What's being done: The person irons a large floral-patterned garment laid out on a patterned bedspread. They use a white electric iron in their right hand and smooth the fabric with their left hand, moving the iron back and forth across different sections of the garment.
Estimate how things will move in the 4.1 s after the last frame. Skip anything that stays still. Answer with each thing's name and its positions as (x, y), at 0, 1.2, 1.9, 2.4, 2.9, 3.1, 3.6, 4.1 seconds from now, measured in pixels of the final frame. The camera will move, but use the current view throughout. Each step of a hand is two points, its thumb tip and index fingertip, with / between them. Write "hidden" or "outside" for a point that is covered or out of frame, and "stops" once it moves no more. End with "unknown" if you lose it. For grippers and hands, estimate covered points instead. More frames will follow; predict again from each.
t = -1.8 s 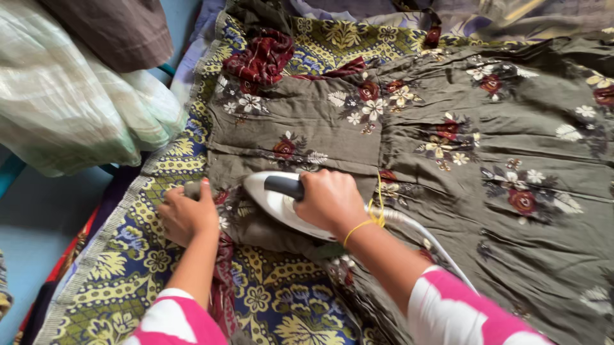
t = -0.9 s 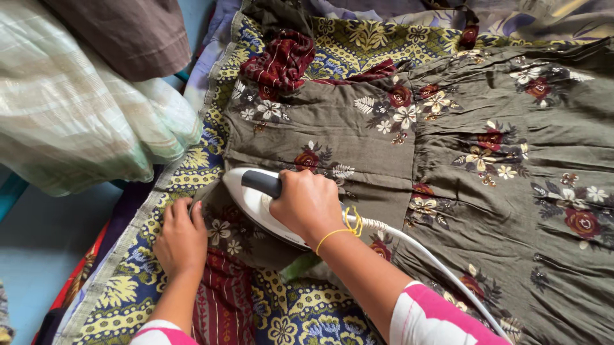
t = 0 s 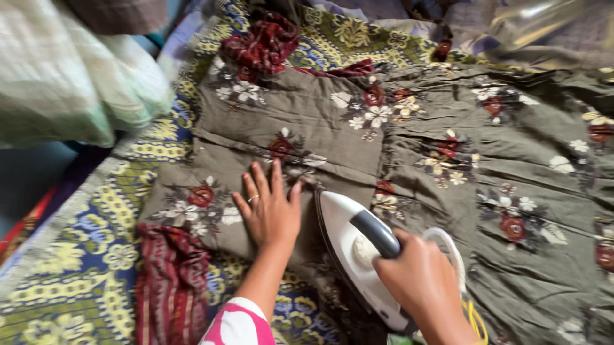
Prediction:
white electric iron: (365, 254) (410, 262) (462, 204) (457, 253) (420, 151) (415, 131) (449, 98) (415, 125)
left hand: (297, 181)/(274, 158) (288, 192)/(268, 168) (289, 189)/(271, 174) (369, 168)/(367, 140) (372, 170)/(366, 142) (373, 167)/(366, 139) (373, 165)/(367, 136) (369, 163)/(364, 136)
right hand: (382, 258)/(386, 239) (423, 264)/(441, 260) (485, 201)/(494, 196) (460, 252)/(477, 252) (432, 144)/(444, 143) (429, 123)/(439, 121) (474, 87)/(482, 87) (434, 115)/(431, 107)

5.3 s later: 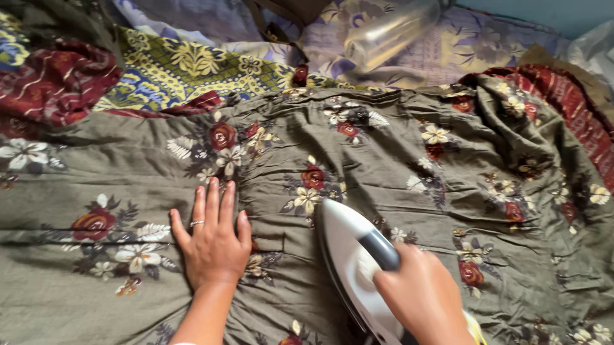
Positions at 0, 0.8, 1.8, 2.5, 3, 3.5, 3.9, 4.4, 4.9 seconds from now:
white electric iron: (365, 270) (390, 302) (407, 280) (437, 216) (402, 143) (403, 203) (409, 240) (374, 189) (369, 170)
left hand: (242, 214)/(228, 182) (240, 213)/(225, 180) (238, 214)/(223, 180) (236, 216)/(221, 180) (235, 216)/(223, 182) (232, 219)/(218, 182) (232, 217)/(218, 182) (222, 216)/(208, 184) (230, 221)/(217, 188)
right hand: (384, 269)/(388, 261) (412, 308)/(419, 287) (451, 287)/(460, 280) (456, 213)/(449, 195) (419, 123)/(422, 116) (403, 181)/(414, 190) (417, 234)/(421, 230) (385, 172)/(385, 178) (369, 149)/(376, 147)

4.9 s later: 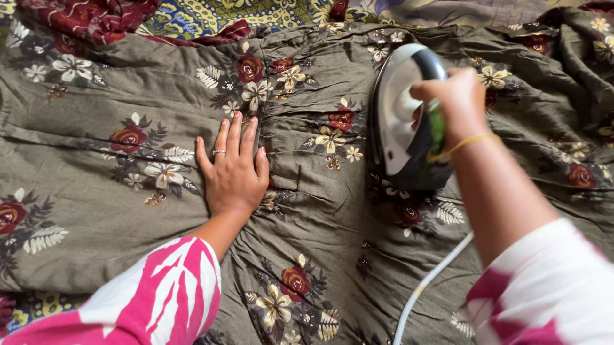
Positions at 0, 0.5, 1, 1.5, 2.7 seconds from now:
white electric iron: (411, 115) (506, 127) (412, 189) (403, 181) (377, 230)
left hand: (262, 151)/(252, 118) (261, 150)/(251, 118) (259, 150)/(249, 119) (256, 147)/(244, 120) (282, 223)/(293, 148)
right hand: (414, 90)/(424, 89) (517, 111)/(539, 104) (424, 179)/(430, 182) (415, 165)/(437, 152) (394, 223)/(400, 217)

